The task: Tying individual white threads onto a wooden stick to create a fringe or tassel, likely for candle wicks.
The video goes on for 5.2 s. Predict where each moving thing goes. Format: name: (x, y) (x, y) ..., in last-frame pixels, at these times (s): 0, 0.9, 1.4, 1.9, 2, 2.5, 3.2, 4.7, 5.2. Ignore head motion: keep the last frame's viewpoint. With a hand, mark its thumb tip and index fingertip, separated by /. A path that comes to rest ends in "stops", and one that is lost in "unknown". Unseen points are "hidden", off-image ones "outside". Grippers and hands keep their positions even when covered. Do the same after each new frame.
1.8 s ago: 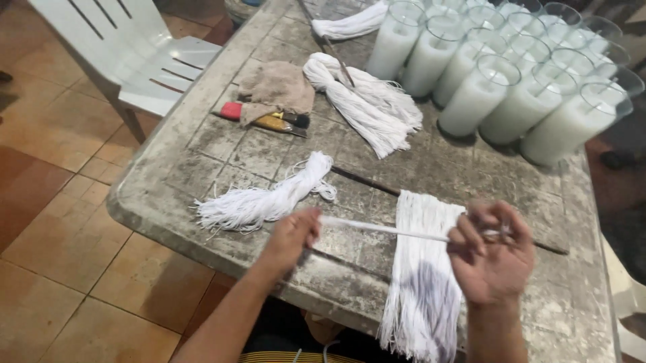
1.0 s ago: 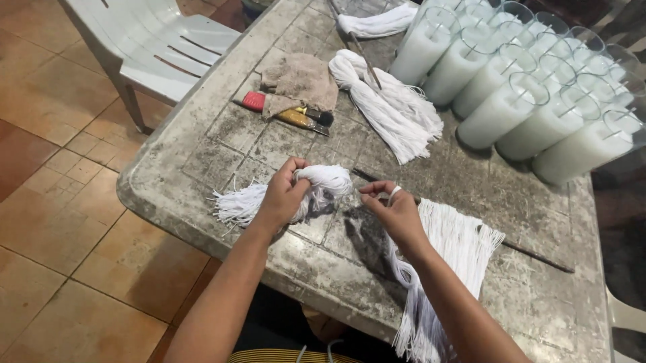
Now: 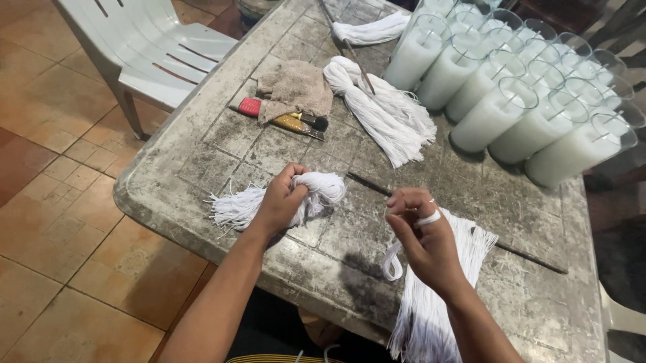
small bunch of white threads: (396, 252) (463, 330) (464, 265) (445, 274) (444, 265) (416, 254) (405, 248) (426, 252) (415, 271)
left hand: (307, 192)/(312, 185) (302, 172)/(306, 162) (405, 243)/(415, 262) (312, 235)/(311, 230) (318, 235)/(316, 230) (338, 232)/(331, 230) (341, 243)/(331, 241) (398, 272)/(392, 277) (410, 247)/(415, 235)
right hand: (382, 219)/(386, 216) (434, 283)/(435, 277) (459, 233)/(465, 221) (452, 235)/(457, 228) (420, 244)/(423, 234) (366, 253)/(375, 243) (348, 253)/(349, 242) (391, 238)/(393, 235) (413, 251)/(413, 245)

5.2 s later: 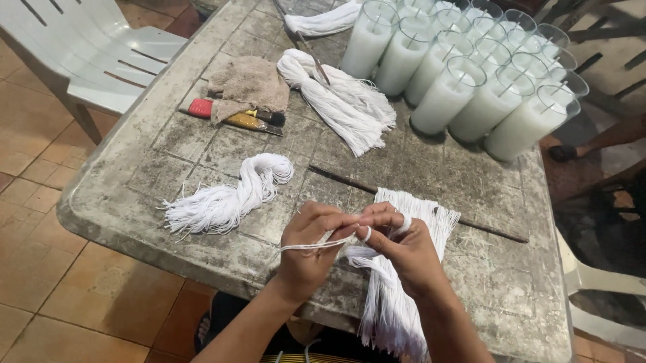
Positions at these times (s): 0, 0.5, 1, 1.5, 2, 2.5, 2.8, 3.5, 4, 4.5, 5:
small bunch of white threads: (361, 252) (369, 247) (363, 252) (358, 253) (360, 266) (369, 262) (370, 261) (367, 262) (377, 243) (373, 255) (378, 305)
left hand: (352, 229)/(356, 216) (368, 223)/(363, 227) (371, 225)/(369, 220) (364, 222)/(362, 223) (351, 222)/(354, 230) (358, 230)/(355, 236) (357, 229)/(354, 234) (347, 232)/(343, 236) (366, 237)/(363, 236) (379, 237)/(376, 240) (370, 328)/(361, 335)
right hand: (362, 234)/(362, 227) (371, 224)/(378, 224) (373, 220)/(368, 226) (373, 222)/(365, 228) (371, 226)/(368, 237) (371, 231)/(360, 227) (362, 233)/(367, 229) (360, 230)/(364, 226) (392, 210)/(386, 217) (395, 225)/(389, 240) (394, 311)/(396, 339)

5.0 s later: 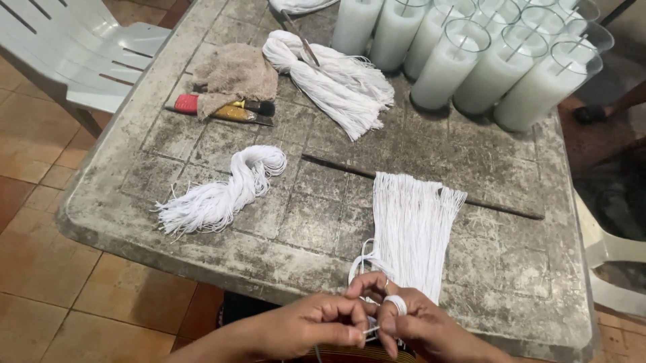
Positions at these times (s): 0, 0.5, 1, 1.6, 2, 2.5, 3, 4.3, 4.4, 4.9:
small bunch of white threads: (368, 308) (377, 233) (365, 230) (341, 243) (355, 249) (347, 265) (332, 235) (301, 214) (303, 212) (306, 211)
left hand: (360, 333)/(352, 339) (356, 247)/(360, 266) (371, 238)/(376, 225) (364, 239)/(366, 221) (359, 252)/(357, 262) (377, 270)/(361, 226) (348, 241)/(349, 209) (289, 169)/(286, 164) (286, 164)/(282, 159) (310, 169)/(308, 162)
right hand: (383, 316)/(387, 345) (402, 196)/(396, 204) (391, 204)/(355, 215) (372, 225)/(338, 229) (372, 238)/(351, 246) (396, 241)/(378, 262) (347, 229)/(354, 259) (335, 172)/(343, 163) (339, 170)/(344, 166) (329, 172)/(332, 165)

